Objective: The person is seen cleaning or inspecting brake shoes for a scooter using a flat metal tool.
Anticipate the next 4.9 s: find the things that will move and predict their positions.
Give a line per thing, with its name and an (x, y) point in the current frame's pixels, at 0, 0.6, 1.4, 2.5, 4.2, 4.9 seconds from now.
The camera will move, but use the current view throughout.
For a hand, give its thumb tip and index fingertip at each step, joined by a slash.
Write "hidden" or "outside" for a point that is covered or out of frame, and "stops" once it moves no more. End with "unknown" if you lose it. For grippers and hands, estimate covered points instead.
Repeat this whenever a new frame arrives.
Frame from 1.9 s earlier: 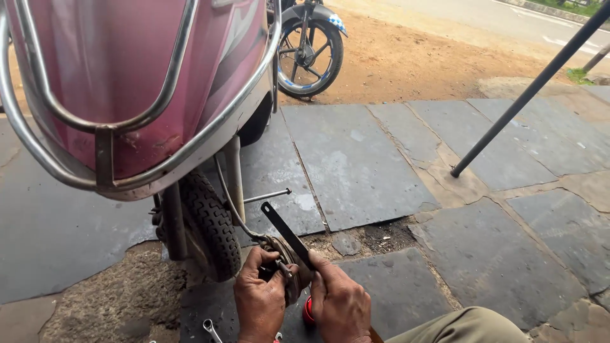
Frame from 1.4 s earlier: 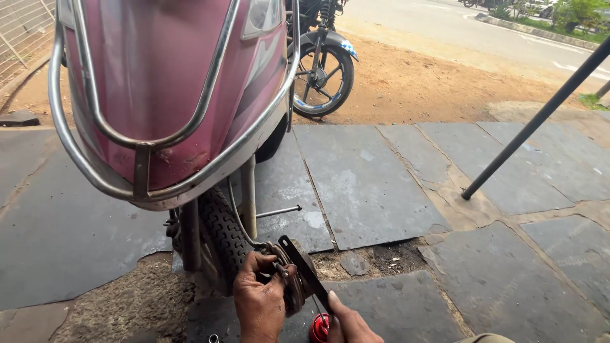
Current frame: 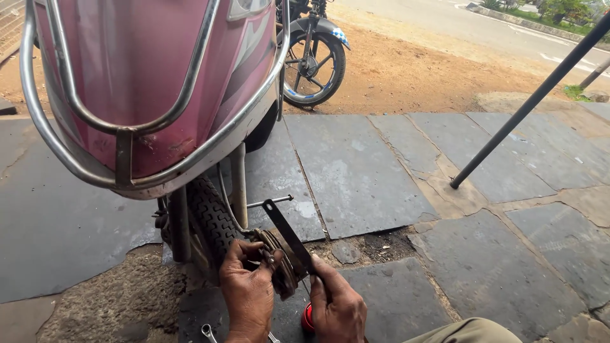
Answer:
flat dark hacksaw blade: (300, 252) (300, 247) (303, 274) (304, 263) (289, 286) (301, 265)
round brake shoe assembly with backing plate: (283, 262) (286, 266) (272, 268) (282, 271) (263, 282) (284, 285)
left hand: (280, 251)/(268, 251) (281, 258)/(271, 256) (272, 252)/(262, 248) (286, 273)/(274, 266) (256, 295)/(249, 288) (290, 304)/(282, 293)
right hand: (319, 284)/(320, 263) (320, 279)/(320, 258) (319, 290)/(319, 271) (327, 288)/(325, 264) (310, 297)/(304, 278) (324, 303)/(320, 281)

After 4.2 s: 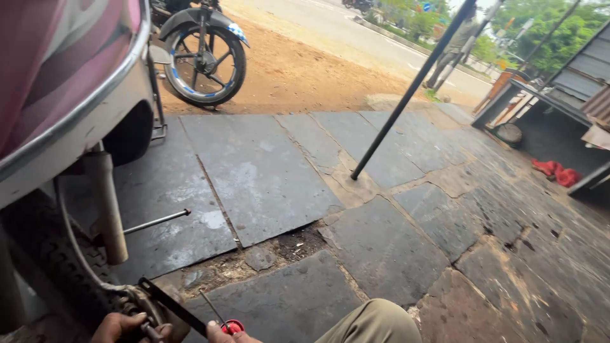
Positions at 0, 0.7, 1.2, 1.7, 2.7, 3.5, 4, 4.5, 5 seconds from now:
flat dark hacksaw blade: (186, 315) (202, 287) (241, 261) (274, 242) hidden (186, 265) (187, 276) (193, 284) (200, 283)
round brake shoe assembly with backing plate: (160, 311) (177, 318) (183, 318) (172, 305) (159, 293) (159, 290) (155, 292) (158, 290) (161, 296)
left hand: (151, 330)/(141, 323) (186, 340)/(174, 329) (163, 338)/(158, 334) (156, 328)/(134, 318) (160, 287)/(137, 286) (155, 273)/(135, 279) (157, 273)/(136, 278) (159, 276)/(139, 279) (160, 280)/(141, 286)
right hand: (214, 322)/(205, 302) (232, 325)/(226, 301) (254, 273)/(251, 253) (281, 259)/(285, 239) unknown

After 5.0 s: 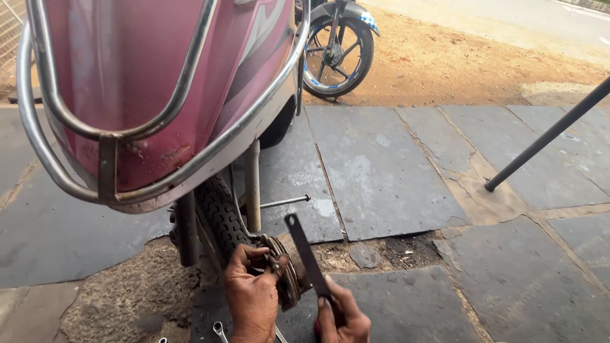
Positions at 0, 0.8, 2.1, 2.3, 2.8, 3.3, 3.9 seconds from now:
flat dark hacksaw blade: (313, 267) (312, 257) (315, 258) (309, 279) (306, 271) (309, 260) (309, 255)
round brake shoe assembly with backing plate: (287, 270) (290, 274) (292, 268) (285, 275) (292, 278) (292, 279) (296, 281)
left hand: (287, 256)/(273, 258) (290, 269)/(278, 267) (290, 264)/(277, 264) (291, 267)/(277, 265) (292, 278)/(282, 274) (291, 285)/(281, 280) (294, 290)/(284, 282)

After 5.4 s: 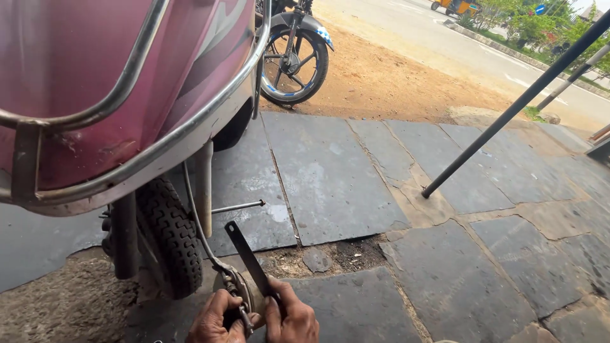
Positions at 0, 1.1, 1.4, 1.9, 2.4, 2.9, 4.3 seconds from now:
flat dark hacksaw blade: (257, 272) (275, 272) (261, 274) (260, 265) (268, 286) (275, 269) (265, 272)
left hand: (251, 309)/(234, 301) (247, 308)/(235, 300) (247, 315)/(237, 305) (253, 322)/(238, 305) (246, 320)/(243, 304) (249, 335)/(247, 319) (257, 330)/(242, 315)
right hand: (273, 300)/(273, 277) (294, 307)/(293, 282) (282, 303)/(281, 277) (280, 302)/(277, 277) (284, 306)/(279, 283) (291, 293)/(288, 266) (285, 300)/(279, 279)

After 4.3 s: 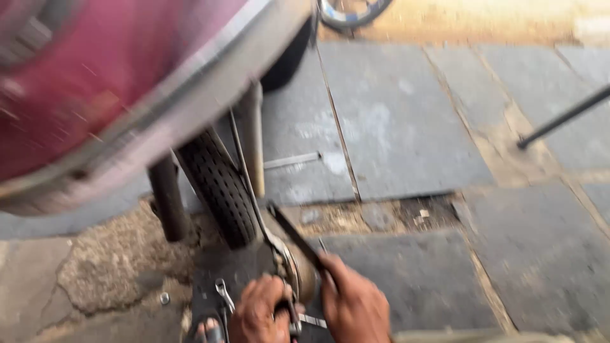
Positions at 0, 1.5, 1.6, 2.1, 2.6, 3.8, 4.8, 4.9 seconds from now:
flat dark hacksaw blade: (309, 252) (301, 256) (302, 268) (302, 255) (305, 270) (319, 284) (310, 284) (311, 275)
round brake shoe assembly with backing plate: (297, 277) (293, 274) (294, 286) (293, 279) (281, 273) (284, 294) (285, 295) (283, 290)
left hand: (300, 312)/(285, 295) (290, 307)/(283, 293) (294, 308)/(279, 297) (298, 294)/(282, 287) (292, 285)/(275, 282) (291, 298)/(271, 290) stops
right hand: (331, 286)/(326, 261) (321, 288)/(318, 259) (317, 287)/(317, 263) (322, 301)/(326, 272) (324, 304)/(328, 275) (339, 307)/(335, 277) (329, 306)/(328, 274) (333, 307)/(331, 278)

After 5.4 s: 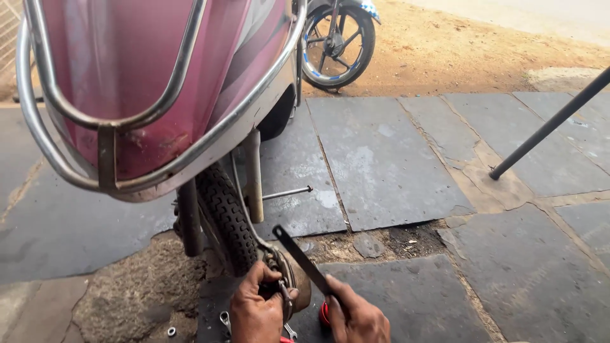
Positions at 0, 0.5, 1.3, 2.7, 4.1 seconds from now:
flat dark hacksaw blade: (312, 272) (307, 252) (312, 264) (432, 272) (382, 255)
round brake shoe assembly with backing plate: (291, 284) (292, 277) (290, 272) (296, 255) (291, 275)
left hand: (295, 287)/(278, 278) (296, 280)/(278, 274) (290, 272)/(276, 270) (276, 272)/(264, 259) (298, 303)/(283, 286)
right hand: (329, 289)/(328, 267) (327, 284)/(327, 259) (330, 295)/(331, 272) (456, 290)/(450, 274) (398, 271)/(399, 255)

